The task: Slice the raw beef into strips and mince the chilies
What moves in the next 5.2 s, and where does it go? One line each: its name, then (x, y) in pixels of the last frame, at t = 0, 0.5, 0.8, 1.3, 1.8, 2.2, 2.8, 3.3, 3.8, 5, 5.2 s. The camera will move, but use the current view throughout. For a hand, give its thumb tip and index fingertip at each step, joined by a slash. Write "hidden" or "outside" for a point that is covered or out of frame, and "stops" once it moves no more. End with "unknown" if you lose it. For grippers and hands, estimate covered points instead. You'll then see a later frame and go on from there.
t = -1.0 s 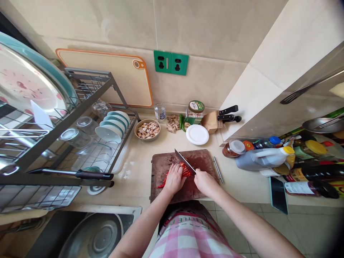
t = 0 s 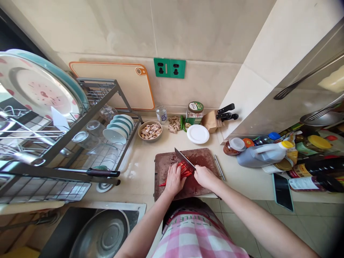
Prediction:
black-handled cleaver: (186, 161) (184, 165) (187, 165) (185, 164) (179, 164) (183, 169) (181, 170) (179, 166) (187, 164) (184, 165) (181, 165)
bunch of red chilies: (183, 171) (185, 169) (184, 168) (184, 169) (184, 166) (185, 166) (183, 166) (182, 168) (188, 163) stops
left hand: (185, 177)/(182, 168) (184, 176)/(184, 169) (183, 176)/(183, 170) (183, 178)/(182, 170) (182, 177)/(182, 171) (181, 178)/(182, 173) (179, 179)/(180, 174) (178, 181)/(180, 175) (184, 173)/(186, 169) (182, 174)/(184, 171) (182, 174)/(184, 171)
right hand: (197, 171)/(196, 173) (195, 175)/(194, 175) (198, 175)/(198, 178) (196, 176)/(196, 177) (191, 175)/(190, 174) (195, 180)/(194, 181) (194, 180)/(193, 181) (190, 177)/(190, 177) (199, 174)/(199, 176) (196, 174)/(196, 176) (192, 174)/(192, 175)

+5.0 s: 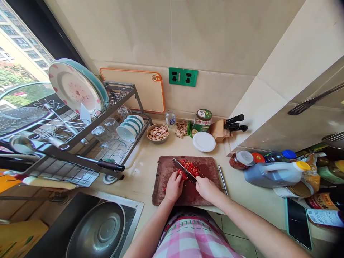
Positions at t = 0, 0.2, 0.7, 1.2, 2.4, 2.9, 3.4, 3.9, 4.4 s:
black-handled cleaver: (185, 171) (182, 170) (183, 169) (185, 173) (182, 169) (182, 170) (180, 170) stops
left hand: (182, 179)/(184, 176) (182, 179)/(184, 176) (183, 179)/(185, 176) (182, 181)/(183, 178) (171, 179)/(172, 177) (172, 178)/(175, 176) (180, 184)/(180, 179) (179, 182)/(180, 181) (179, 180)/(179, 181)
right hand: (197, 182)/(196, 184) (193, 181)/(192, 182) (193, 182)/(193, 183) (197, 184)/(196, 185) (192, 180)/(192, 182) (192, 181)/(192, 182) stops

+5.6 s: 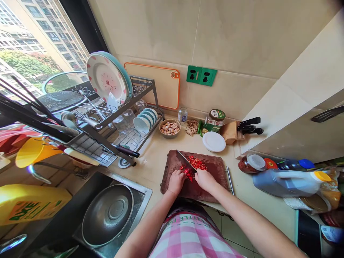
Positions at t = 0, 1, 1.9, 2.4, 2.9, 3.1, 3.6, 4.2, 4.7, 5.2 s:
left hand: (186, 176)/(186, 176) (186, 176)/(186, 176) (186, 173)/(186, 174) (185, 174)/(187, 174) (184, 175)/(187, 173) (182, 175)/(185, 174) (180, 175)/(183, 174) (177, 173)/(179, 173) (178, 172)/(178, 173) (168, 179)/(168, 175)
right hand: (196, 175)/(196, 177) (194, 176)/(195, 178) (194, 173)/(195, 175) (193, 173)/(194, 175) (191, 173)/(192, 175) (191, 172)/(191, 174) (189, 174)/(190, 175) (187, 174)/(187, 176) (187, 173)/(187, 176) (195, 178)/(193, 182)

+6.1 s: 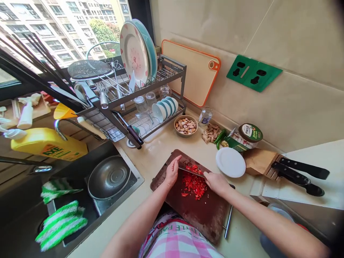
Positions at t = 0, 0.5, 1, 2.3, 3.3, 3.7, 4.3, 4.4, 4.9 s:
black-handled cleaver: (192, 173) (191, 172) (193, 169) (193, 181) (191, 178) (193, 176) (182, 183) (186, 183) (188, 187)
left hand: (177, 161)/(181, 156) (174, 163)/(179, 157) (177, 159)/(182, 154) (176, 171)/(180, 164) (174, 167)/(178, 160) (179, 166)/(183, 159) (157, 178)/(157, 169) (162, 175)/(163, 166) (175, 172)/(180, 170)
right hand: (206, 179)/(205, 177) (206, 178)/(206, 178) (207, 174)/(207, 174) (208, 185)/(208, 185) (207, 181)/(208, 181) (208, 182)/(208, 182) (190, 199)/(188, 201) (195, 200)/(194, 203) (198, 204)/(199, 205)

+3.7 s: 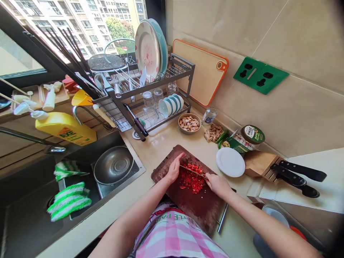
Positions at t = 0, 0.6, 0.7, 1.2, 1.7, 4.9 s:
black-handled cleaver: (193, 171) (182, 176) (185, 176) (187, 180) (188, 188) hidden
green chili peppers: (223, 138) (223, 138) (223, 138) (223, 138) (223, 138) outside
left hand: (180, 159)/(185, 154) (158, 168)/(159, 161) (164, 166)/(165, 159) (176, 164)/(181, 163) (172, 177)/(177, 172) outside
right hand: (206, 178)/(207, 178) (188, 192)/(186, 194) (193, 193)/(192, 195) (195, 197)/(196, 198) (202, 203)/(203, 205) (78, 194)/(80, 185)

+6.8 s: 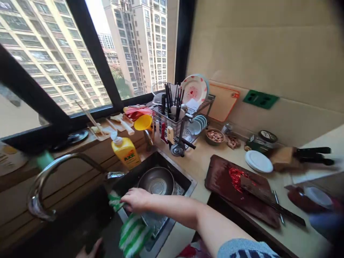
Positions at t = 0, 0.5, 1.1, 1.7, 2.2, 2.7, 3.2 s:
black-handled cleaver: (261, 193) (261, 193) (257, 192) (257, 194) (255, 194) (256, 197) (261, 206)
green chili peppers: hidden hidden (208, 170) (252, 185) (260, 181) (261, 181) (235, 167)
right hand: (124, 210)/(121, 205) (213, 207)/(207, 204) (287, 211)/(275, 199) (286, 208)/(278, 201) (286, 210)/(280, 204) (291, 216)/(284, 209) (297, 221)/(285, 213)

